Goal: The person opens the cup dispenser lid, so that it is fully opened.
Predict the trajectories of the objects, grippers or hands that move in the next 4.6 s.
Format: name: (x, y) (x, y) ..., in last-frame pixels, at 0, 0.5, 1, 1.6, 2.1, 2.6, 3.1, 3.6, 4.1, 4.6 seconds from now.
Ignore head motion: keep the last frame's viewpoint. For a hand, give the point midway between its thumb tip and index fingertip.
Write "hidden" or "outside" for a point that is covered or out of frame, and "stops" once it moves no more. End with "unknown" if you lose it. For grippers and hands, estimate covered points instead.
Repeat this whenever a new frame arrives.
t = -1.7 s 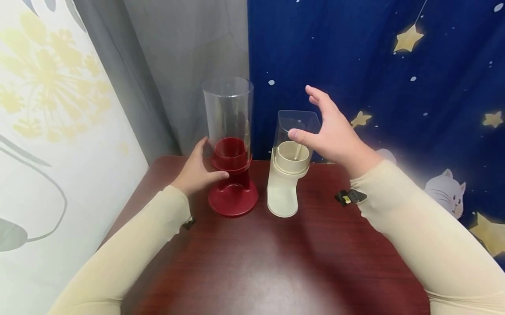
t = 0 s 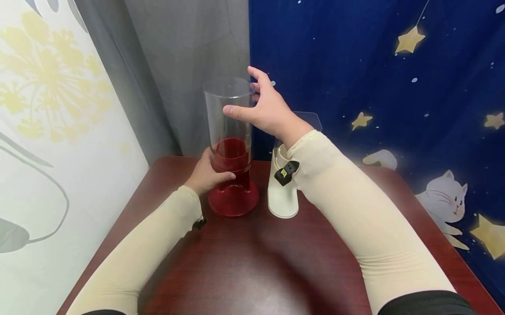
right hand: (233, 86) (230, 85) (230, 84) (229, 90) (227, 92) (225, 91) (227, 89) (226, 90) (229, 89) (228, 95)

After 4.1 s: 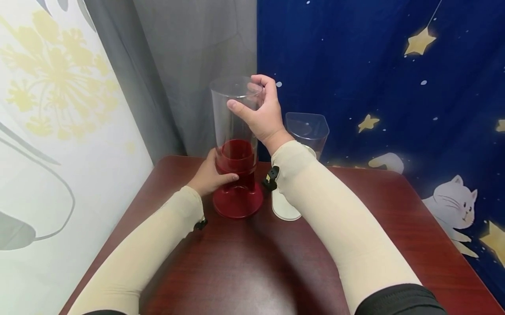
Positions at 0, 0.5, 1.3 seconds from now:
tall round clear dispenser cover: (235, 123) (237, 123) (239, 109)
right hand: (236, 89) (235, 95) (240, 79)

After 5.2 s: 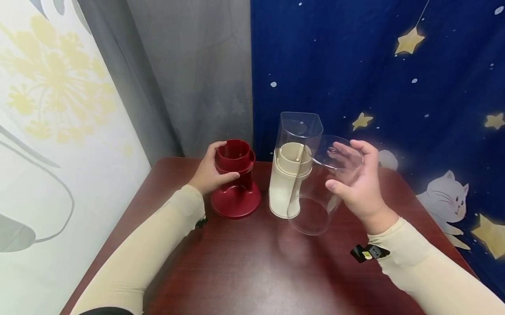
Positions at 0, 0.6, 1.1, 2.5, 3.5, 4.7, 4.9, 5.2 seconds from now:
tall round clear dispenser cover: (324, 184) (337, 176) (338, 177) (332, 181) stops
left hand: (227, 159) (227, 159) (227, 159) (227, 159) (241, 140) (277, 163) stops
right hand: (336, 162) (351, 158) (350, 160) (343, 164) (334, 127) (301, 122) (300, 125) (298, 128)

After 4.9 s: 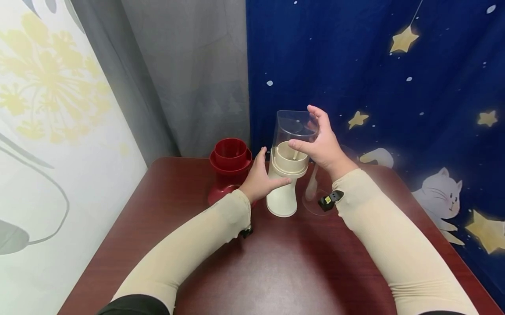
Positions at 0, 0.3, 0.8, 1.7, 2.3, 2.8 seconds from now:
right hand: (296, 124) (295, 127) (294, 127) stops

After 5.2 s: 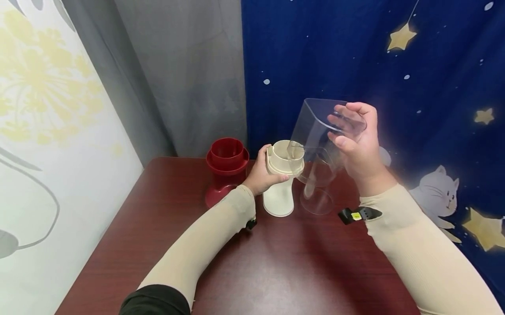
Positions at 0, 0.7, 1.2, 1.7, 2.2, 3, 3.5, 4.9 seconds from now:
short D-shaped clear dispenser cover: (325, 141) (341, 164) (347, 177) (359, 186) (364, 196) (373, 200) (377, 197) (366, 194)
right hand: (338, 121) (357, 143) (365, 159) (374, 170) (375, 183) (384, 188) (387, 184) (373, 182)

